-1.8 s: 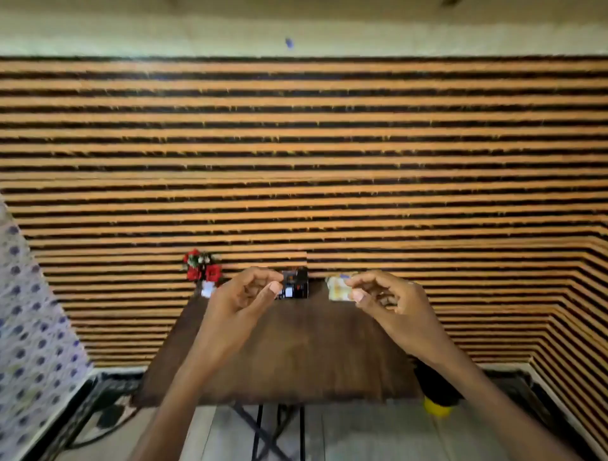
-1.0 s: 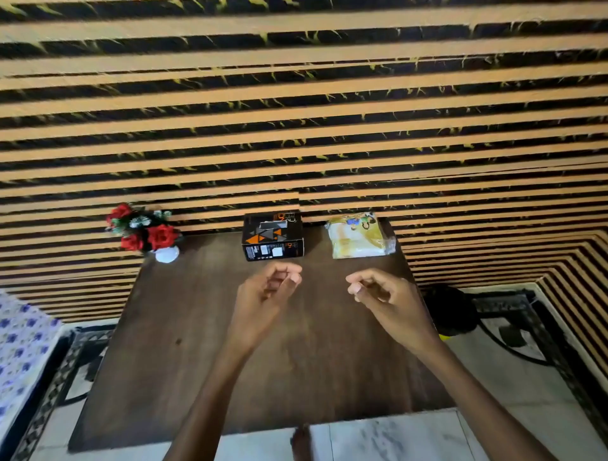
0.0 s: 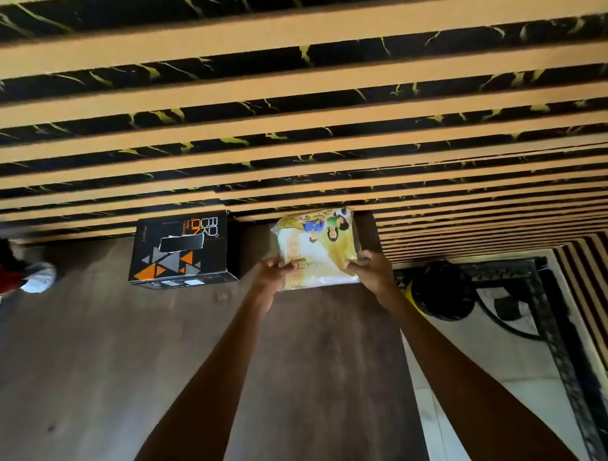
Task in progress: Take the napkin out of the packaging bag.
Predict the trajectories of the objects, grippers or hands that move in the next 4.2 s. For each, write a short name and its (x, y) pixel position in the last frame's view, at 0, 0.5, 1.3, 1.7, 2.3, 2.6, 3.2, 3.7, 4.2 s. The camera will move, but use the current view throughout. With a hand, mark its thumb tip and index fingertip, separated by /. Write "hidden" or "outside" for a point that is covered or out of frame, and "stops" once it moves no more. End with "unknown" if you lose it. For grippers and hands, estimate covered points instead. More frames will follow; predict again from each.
yellow and clear plastic packaging bag: (316, 249) (315, 368) (321, 431) (322, 426) (325, 432) (328, 436) (338, 420) stops
left hand: (298, 265)/(292, 261) (294, 402)/(277, 397) (303, 458)/(302, 411) (316, 448)/(310, 407) (335, 459)/(312, 401) outside/(323, 418) outside/(334, 417) outside outside
right hand: (344, 265)/(352, 264) (349, 395)/(361, 393) outside/(354, 430) (345, 440)/(359, 423) outside outside outside outside outside

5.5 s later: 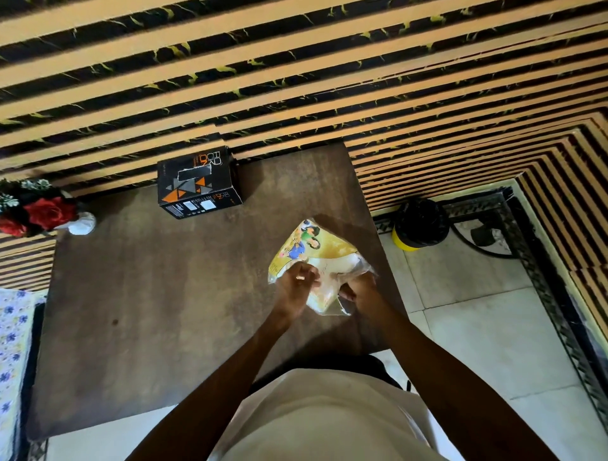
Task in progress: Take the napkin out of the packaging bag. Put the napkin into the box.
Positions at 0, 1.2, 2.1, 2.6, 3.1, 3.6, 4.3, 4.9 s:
yellow and clear plastic packaging bag: (316, 263) (295, 261) (317, 239) stops
white napkin stack with orange border: (333, 283) (327, 265) (329, 305) stops
black box with orange triangles: (198, 183) (198, 183) (198, 183) (198, 183) (198, 183) (199, 182) (192, 261) (190, 266)
left hand: (315, 269)/(315, 275) (255, 255)/(253, 260) (279, 251)/(267, 252) (282, 255)/(267, 253) (229, 225)/(222, 221) (174, 185)/(160, 187) (163, 278)/(150, 273) (201, 296)/(189, 233)
right hand: (343, 279)/(343, 277) (338, 260)/(343, 251) (338, 300)/(342, 293) (345, 290)/(358, 278) (280, 233)/(280, 232) (217, 176)/(234, 169) (220, 285)/(229, 257) (218, 290)/(207, 221)

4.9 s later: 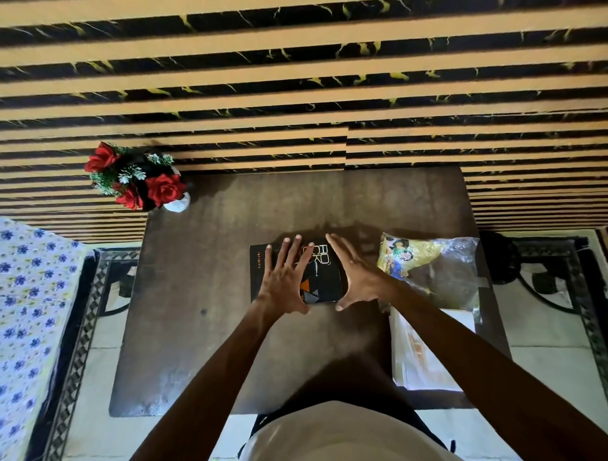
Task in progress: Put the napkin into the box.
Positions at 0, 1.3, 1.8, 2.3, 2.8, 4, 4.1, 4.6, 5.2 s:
white napkin stack with orange border: (429, 352) (429, 352) (429, 352) (436, 352) (419, 362) (350, 291) stops
black box with orange triangles: (295, 274) (273, 278) (275, 283) (279, 285) (280, 285) (269, 278) stops
left hand: (311, 311)/(308, 242) (308, 310)/(306, 257) (327, 307)/(326, 267) (325, 319)/(324, 265) (323, 324)/(326, 263) (330, 314)/(321, 256) (329, 285)/(322, 255) (324, 284)/(317, 257) (323, 297)/(323, 267)
right hand: (334, 312)/(330, 233) (329, 307)/(331, 302) (440, 337)/(486, 333) (453, 361)/(450, 356) (446, 361)/(440, 354) (381, 282)/(372, 282) (375, 285)/(373, 276) (377, 292)/(367, 286) (361, 294)/(362, 279)

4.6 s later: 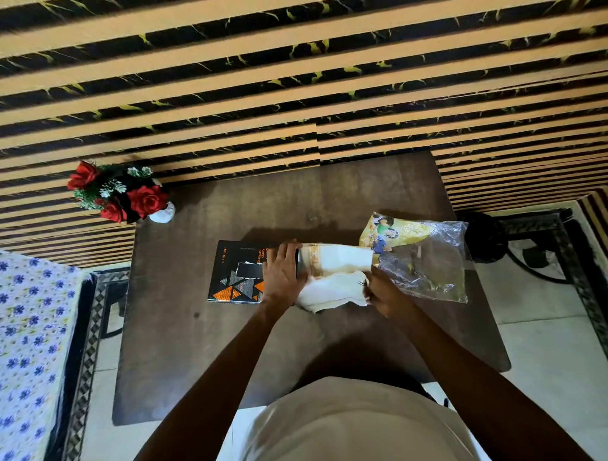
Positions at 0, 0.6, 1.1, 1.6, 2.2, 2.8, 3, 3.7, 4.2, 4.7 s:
white napkin stack with orange border: (333, 276) (332, 278) (326, 274) (319, 278) (307, 280) (255, 268) (255, 269) (252, 267) stops
left hand: (307, 273)/(298, 248) (308, 286)/(305, 257) (304, 284)/(305, 259) (301, 288)/(303, 261) (299, 285)/(297, 245) (255, 280)/(225, 257) (253, 281)/(223, 259) (255, 281)/(223, 261) (257, 282)/(225, 265) (272, 282)/(251, 251)
right hand: (359, 275)/(350, 271) (343, 278)/(344, 265) (337, 273)/(344, 258) (328, 281)/(335, 267) (308, 299)/(309, 278) (287, 285)/(287, 268) (304, 296)/(296, 283) (295, 273)/(287, 266) (294, 274)/(284, 254) (319, 267)/(308, 251)

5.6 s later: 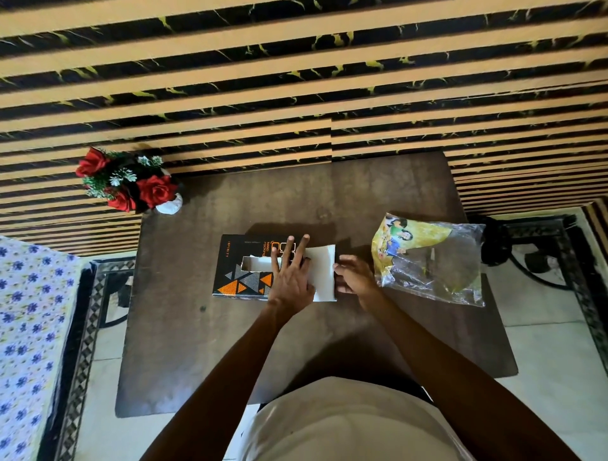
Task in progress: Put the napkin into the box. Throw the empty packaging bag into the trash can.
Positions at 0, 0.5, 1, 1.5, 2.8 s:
yellow and clear plastic packaging bag: (429, 259) (429, 259) (429, 259) (429, 259) (485, 275)
white napkin stack with orange border: (262, 264) (262, 264) (264, 257) (267, 158) hidden
black box with orange triangles: (260, 267) (261, 266) (262, 260) (268, 167) (328, 178)
left hand: (309, 284)/(310, 263) (252, 261)/(214, 250) (242, 257)/(238, 254) (260, 176)/(252, 172) (492, 301)/(487, 293)
right hand: (333, 267)/(336, 261) (306, 266)/(311, 250) (290, 265)/(310, 244) (291, 180)/(305, 169) (495, 276)/(507, 260)

